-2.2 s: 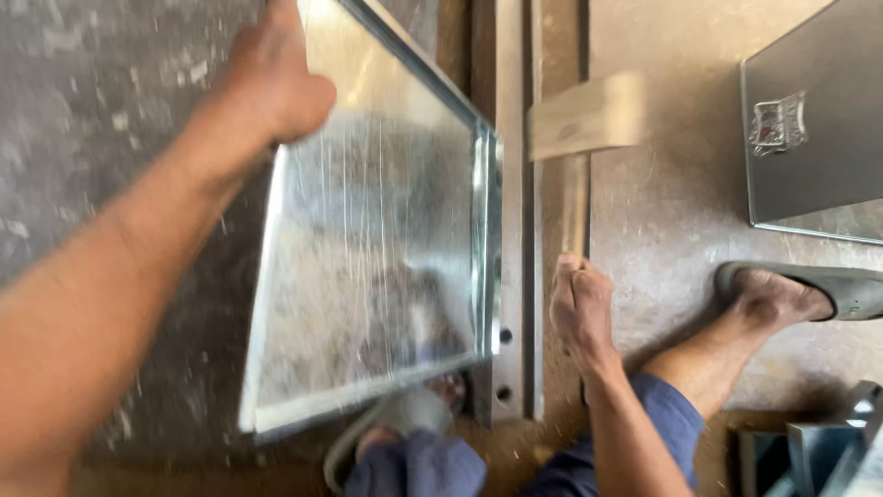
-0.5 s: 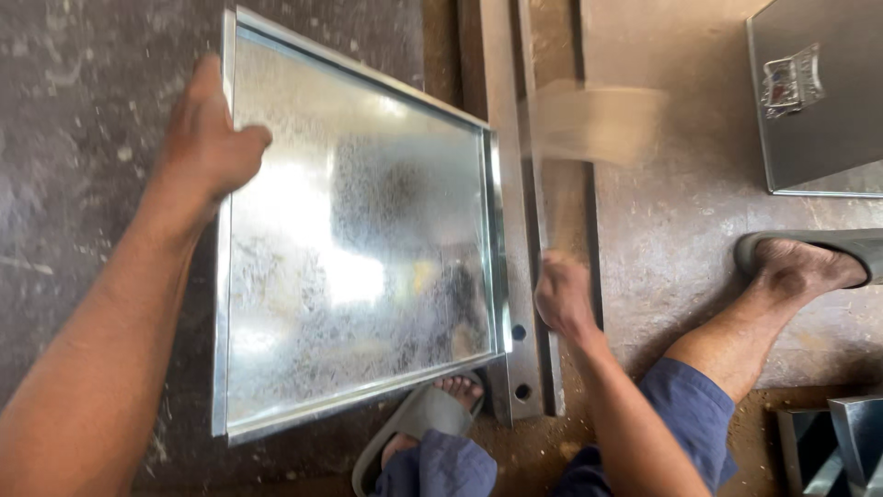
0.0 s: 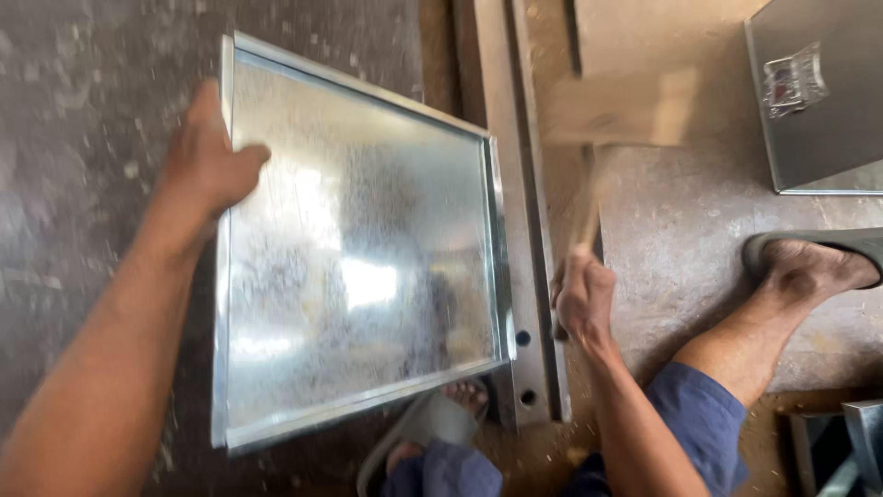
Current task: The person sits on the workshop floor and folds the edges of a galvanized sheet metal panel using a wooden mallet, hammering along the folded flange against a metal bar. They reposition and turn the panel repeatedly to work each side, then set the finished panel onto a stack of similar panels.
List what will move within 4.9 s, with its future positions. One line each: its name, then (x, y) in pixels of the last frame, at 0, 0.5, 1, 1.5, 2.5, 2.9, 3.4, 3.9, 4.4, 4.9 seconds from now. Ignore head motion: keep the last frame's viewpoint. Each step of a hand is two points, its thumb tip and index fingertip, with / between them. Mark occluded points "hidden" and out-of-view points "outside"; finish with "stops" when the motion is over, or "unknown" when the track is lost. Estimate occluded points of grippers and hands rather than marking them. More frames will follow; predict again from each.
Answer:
wooden mallet: (607, 146) (552, 242) (551, 246) (729, 250) (590, 313) (652, 393) (572, 384) (581, 357) (559, 306) (607, 255)
left hand: (256, 149)/(237, 102) (261, 160)/(250, 106) (265, 301)/(253, 271) (267, 294)/(249, 252) (266, 288)/(251, 245) (266, 293)/(252, 250) (266, 295)/(252, 245) (271, 286)/(252, 237) (266, 286)/(248, 242) (267, 282)/(248, 245)
right hand: (579, 245)/(553, 280) (509, 329)/(529, 344) (510, 337)/(532, 370) (615, 345)/(583, 357) (578, 411)/(569, 437) (587, 453)/(570, 470) (569, 470)/outside (575, 452)/(562, 482) (557, 392)/(551, 425) (565, 336)/(557, 368)

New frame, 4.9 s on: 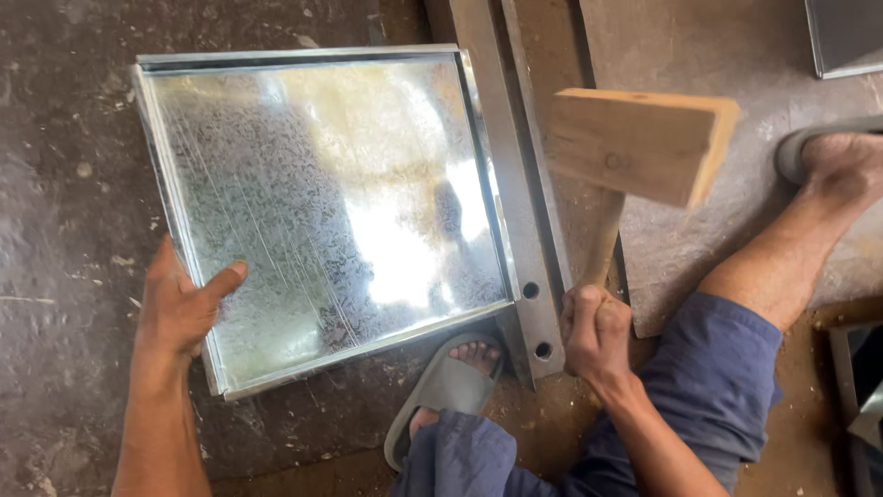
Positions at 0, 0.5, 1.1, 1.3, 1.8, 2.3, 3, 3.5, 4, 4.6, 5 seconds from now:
wooden mallet: (621, 182) (560, 112) (555, 57) (520, 80) (569, 59) (557, 288) (549, 180) (563, 228) (575, 282) (724, 381) (617, 301)
square galvanized metal panel: (331, 210) (341, 214) (344, 215) (345, 215) (343, 215) (320, 205) (358, 203) (361, 208) stops
left hand: (241, 268)/(213, 230) (242, 263)/(211, 218) (242, 261)/(211, 218) (242, 259)/(211, 215) (242, 262)/(210, 220) (239, 277)/(209, 230) (262, 250)/(226, 234) (516, 186)/(488, 148) (492, 185)/(495, 178) stops
right hand: (579, 281)/(573, 316) (563, 220)/(560, 263) (556, 171)/(551, 222) (549, 169)/(549, 216) (555, 174)/(550, 220) (572, 371)/(582, 401) (511, 285)/(525, 295) (538, 323)/(555, 349) (578, 375)/(579, 394) (590, 405)/(586, 426) (600, 392)/(595, 418)

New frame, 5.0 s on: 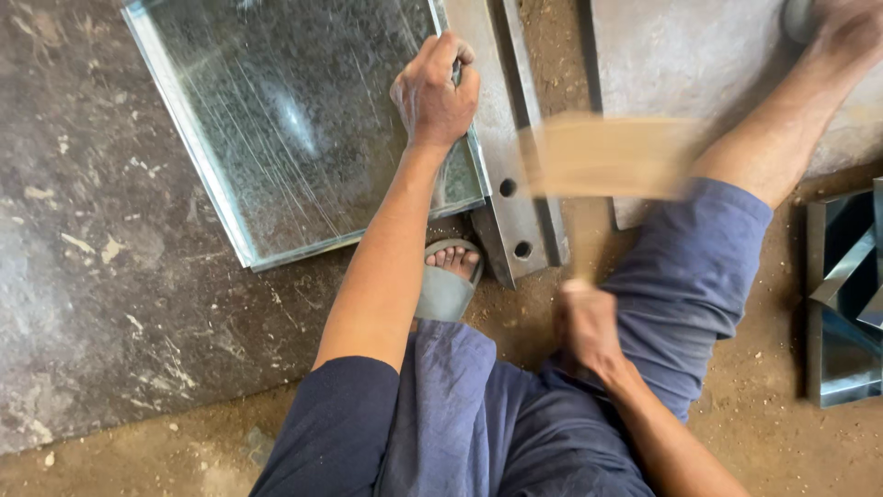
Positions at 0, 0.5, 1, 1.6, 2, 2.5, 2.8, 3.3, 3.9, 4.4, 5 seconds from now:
wooden mallet: (600, 191) (657, 189) (547, 80) (542, 45) outside outside outside outside outside (741, 53) (727, 150)
square galvanized metal panel: (304, 105) (304, 108) (324, 134) (324, 142) (330, 143) (326, 143) (328, 140) (327, 141) (329, 138) stops
left hand: (462, 67)/(462, 59) (466, 63)/(466, 56) (478, 99)/(480, 89) (492, 93)/(477, 66) (469, 68)/(439, 21) (471, 60)/(435, 12) (472, 64)/(436, 17) (471, 63)/(436, 12) (462, 54)/(430, 19) (434, 67)/(397, 22) (428, 76)/(398, 32)
right hand: (581, 283)/(575, 309) (611, 281)/(584, 304) (555, 167)/(552, 210) (550, 128)/(547, 174) (599, 65)/(565, 100) (515, 73)/(537, 112) (548, 53)/(542, 101) (577, 39)/(564, 73) (604, 84)/(578, 125) (602, 185)/(582, 209) (621, 260)/(597, 273)

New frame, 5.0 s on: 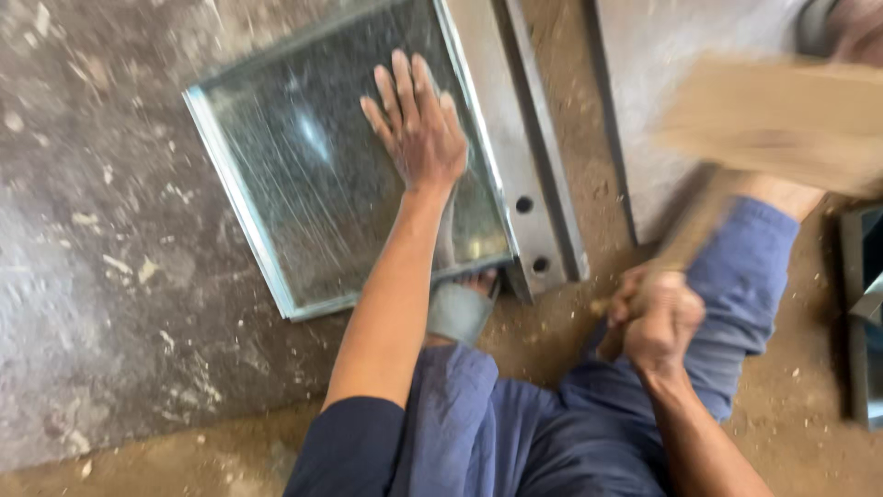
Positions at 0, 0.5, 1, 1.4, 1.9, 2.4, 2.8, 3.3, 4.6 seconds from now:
wooden mallet: (745, 163) (578, 231) (598, 236) (607, 181) (782, 111) (606, 86) (688, 6) (557, 30) (645, 36)
left hand: (443, 101)/(413, 61) (442, 100)/(417, 60) (445, 98)/(416, 56) (448, 93)/(418, 48) (450, 90)/(416, 44) (451, 95)/(416, 47) (447, 89)/(409, 43) (448, 92)/(410, 45) (474, 135)/(438, 97)
right hand: (641, 275)/(616, 289) (586, 317)/(582, 334) (616, 317)/(597, 344) (606, 272)/(604, 296) (661, 214)/(623, 238) (599, 184)/(592, 217) (611, 149)/(595, 175) (581, 125)/(576, 161) (688, 258)/(682, 274)

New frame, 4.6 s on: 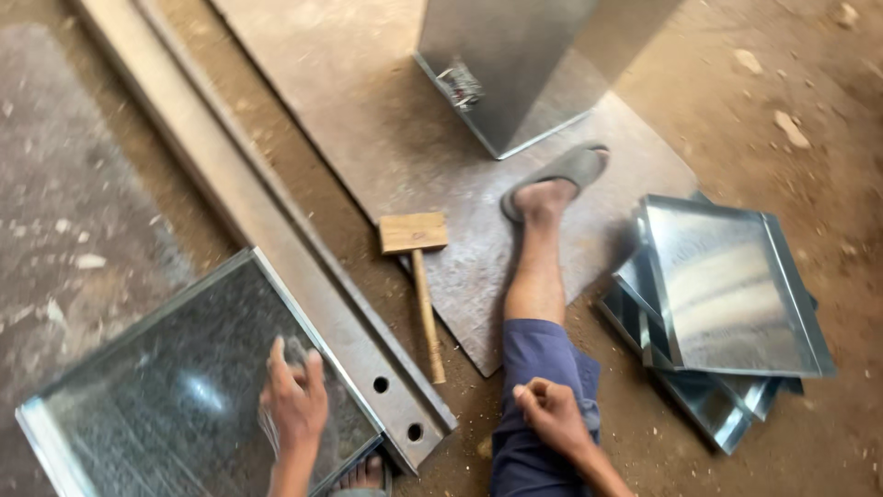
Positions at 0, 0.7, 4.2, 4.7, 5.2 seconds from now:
right hand: (515, 382)/(521, 396) (497, 395)/(509, 402) unknown

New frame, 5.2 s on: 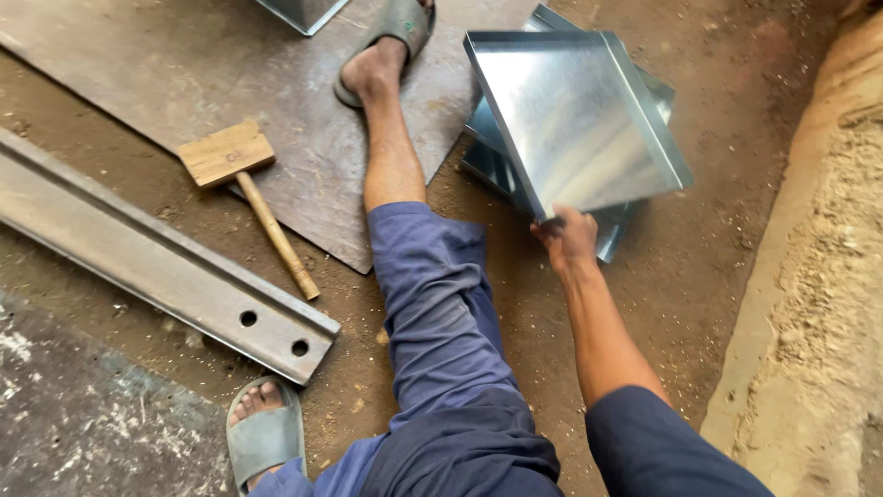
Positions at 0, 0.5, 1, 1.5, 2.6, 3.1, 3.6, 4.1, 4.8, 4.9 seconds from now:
wooden mallet: (241, 175) (241, 175) (241, 175) (241, 175) (241, 175) (245, 172) (273, 291) (249, 318) (266, 298) (257, 297)
square galvanized metal panel: (573, 121) (495, 130) (65, 338) (86, 378) outside outside outside outside outside outside
left hand: (194, 470)/(202, 451) (216, 369)/(224, 331) (132, 465)/(155, 444) (181, 462)/(176, 424) (227, 351)/(224, 355) (209, 360)/(213, 366) (229, 355)/(232, 361) (229, 355)/(228, 353) (231, 356)/(230, 360) (230, 355)/(231, 361)
right hand: (558, 195)/(553, 195) (553, 218)/(547, 222) (248, 322)/(254, 325) (236, 312)/(264, 310) (163, 281)/(193, 284) (266, 247)/(276, 245) (317, 349)/(333, 360) (309, 362)/(318, 374) (306, 358)/(321, 371) (316, 354)/(330, 372)

